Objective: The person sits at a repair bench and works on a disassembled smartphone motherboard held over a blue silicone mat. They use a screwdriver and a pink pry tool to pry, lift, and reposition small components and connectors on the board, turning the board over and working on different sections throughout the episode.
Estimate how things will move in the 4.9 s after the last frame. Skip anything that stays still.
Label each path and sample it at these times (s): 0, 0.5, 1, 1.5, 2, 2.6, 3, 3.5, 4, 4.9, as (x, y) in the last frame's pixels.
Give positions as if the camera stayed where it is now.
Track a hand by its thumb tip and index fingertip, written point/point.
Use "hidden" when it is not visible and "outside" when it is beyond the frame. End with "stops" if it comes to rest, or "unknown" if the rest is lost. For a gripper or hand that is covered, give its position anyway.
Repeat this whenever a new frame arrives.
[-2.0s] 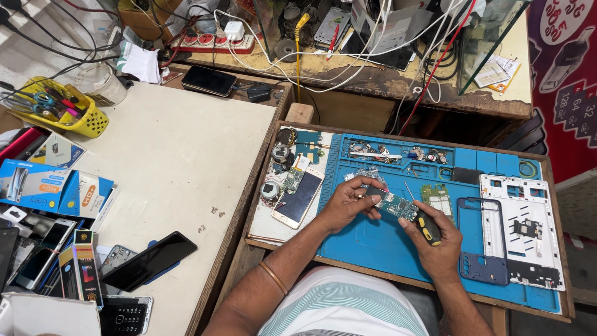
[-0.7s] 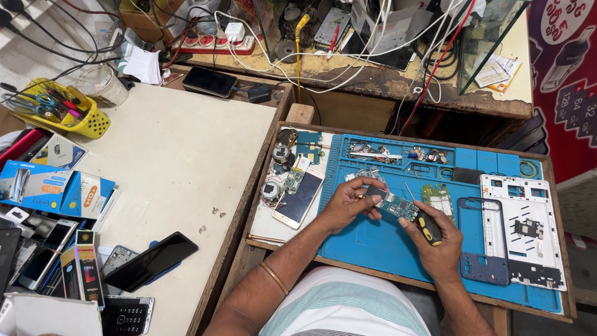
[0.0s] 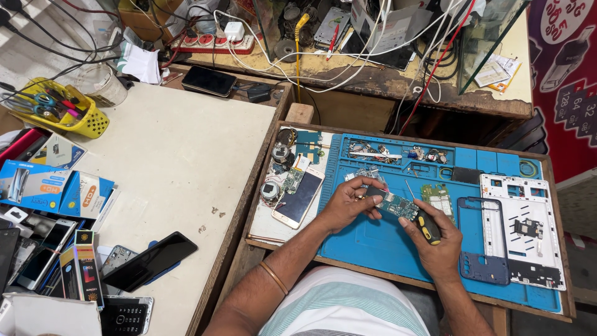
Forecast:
green smartphone motherboard: (394, 203) (394, 203) (394, 203) (394, 203) (393, 203) (394, 204) (393, 203) (380, 187) (382, 190) (375, 183)
black and yellow screwdriver: (424, 220) (424, 220) (424, 220) (424, 220) (424, 221) (425, 221) (427, 217) (412, 231) (411, 230) (429, 226)
left hand: (378, 198)/(382, 188) (378, 199)/(382, 188) (378, 199)/(383, 188) (379, 199)/(383, 186) (379, 199)/(383, 184) (379, 201)/(382, 194) (376, 198)/(380, 193) (367, 186)/(366, 186) (369, 188)/(369, 188) (362, 183)/(362, 184)
right hand: (403, 224)/(414, 204) (403, 225)/(414, 204) (403, 225)/(414, 204) (403, 224)/(414, 204) (403, 224)/(413, 204) (403, 224)/(414, 204) (407, 222)/(420, 201) (399, 231)/(405, 212) (397, 230)/(402, 212) (418, 222)/(422, 209)

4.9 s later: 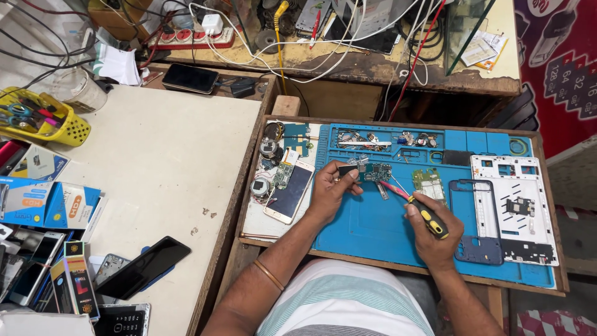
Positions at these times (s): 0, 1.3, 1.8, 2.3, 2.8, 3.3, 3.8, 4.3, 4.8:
black and yellow screwdriver: (423, 211) (414, 215) (414, 216) (411, 216) (426, 213) (415, 218) stops
right hand: (412, 208)/(415, 194) (400, 213)/(404, 198) (400, 214)/(404, 199) (398, 215)/(401, 201) (413, 208)/(416, 196) (401, 213)/(406, 200) stops

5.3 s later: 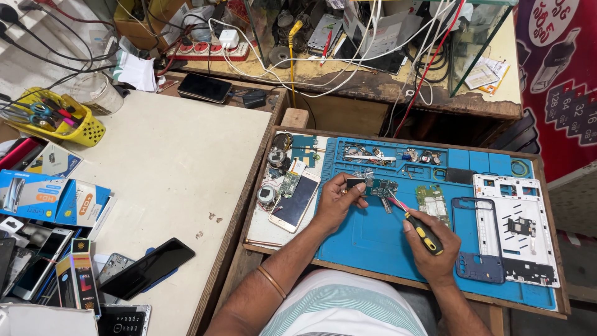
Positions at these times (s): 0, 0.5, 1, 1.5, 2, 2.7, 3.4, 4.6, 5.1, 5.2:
green smartphone motherboard: (373, 188) (374, 187) (374, 187) (374, 187) (373, 187) (371, 185) (372, 186) (386, 208) stops
left hand: (362, 186)/(361, 187) (362, 186)/(361, 187) (362, 186)/(362, 187) (363, 186)/(362, 187) (362, 186)/(361, 187) (360, 185)/(359, 185) (361, 184)/(361, 185) (374, 203)/(378, 196) stops
right hand: (406, 225)/(411, 211) (403, 227)/(409, 211) (404, 226)/(410, 211) (402, 227)/(407, 213) (401, 229)/(406, 215) (409, 223)/(415, 209) (406, 226)/(411, 213) (392, 230)/(408, 205) stops

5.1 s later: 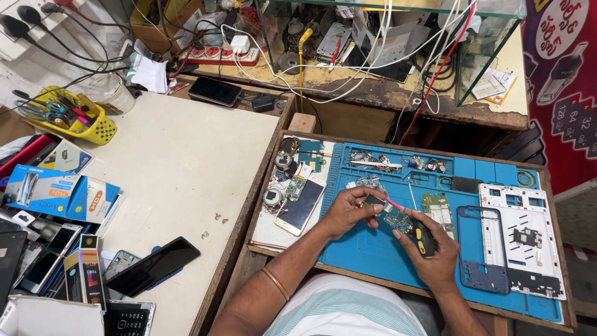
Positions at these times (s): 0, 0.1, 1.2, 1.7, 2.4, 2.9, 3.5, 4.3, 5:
green smartphone motherboard: (390, 214) (390, 214) (390, 211) (390, 212) (390, 211) (390, 211) (391, 212) (393, 211) (389, 196)
right hand: (398, 236)/(413, 213) (398, 237)/(413, 214) (404, 234)/(418, 211) (405, 234)/(418, 213) (404, 234)/(418, 213) (404, 234)/(418, 213) (404, 233)/(419, 212) (407, 231)/(422, 210) (411, 236)/(420, 217)

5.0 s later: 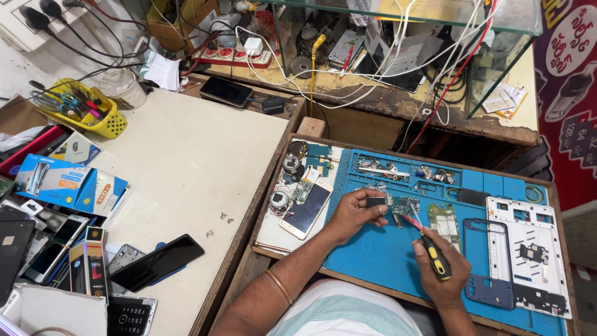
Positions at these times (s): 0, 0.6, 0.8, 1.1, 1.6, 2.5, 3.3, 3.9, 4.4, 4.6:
green smartphone motherboard: (395, 204) (386, 201) (393, 211) (389, 202) (401, 222) (400, 226) (401, 225) (384, 196) (384, 200) (387, 203)
black and yellow screwdriver: (431, 250) (427, 252) (420, 246) (434, 250) (438, 234) (440, 234) (439, 234) (426, 245) stops
left hand: (383, 208)/(385, 197) (374, 203)/(377, 193) (381, 211)/(385, 200) (378, 204)/(382, 193) (388, 224)/(395, 211) (391, 238)/(397, 215) (389, 225)/(396, 215) (374, 201)/(376, 189) (376, 201)/(379, 190) (378, 204)/(381, 193)
right hand: (416, 245)/(425, 227) (415, 245)/(420, 232) (407, 244)/(413, 228) (419, 239)/(425, 226) (418, 234)/(431, 215) (420, 234)/(434, 215) (418, 235)/(431, 215) (413, 242)/(421, 224) stops

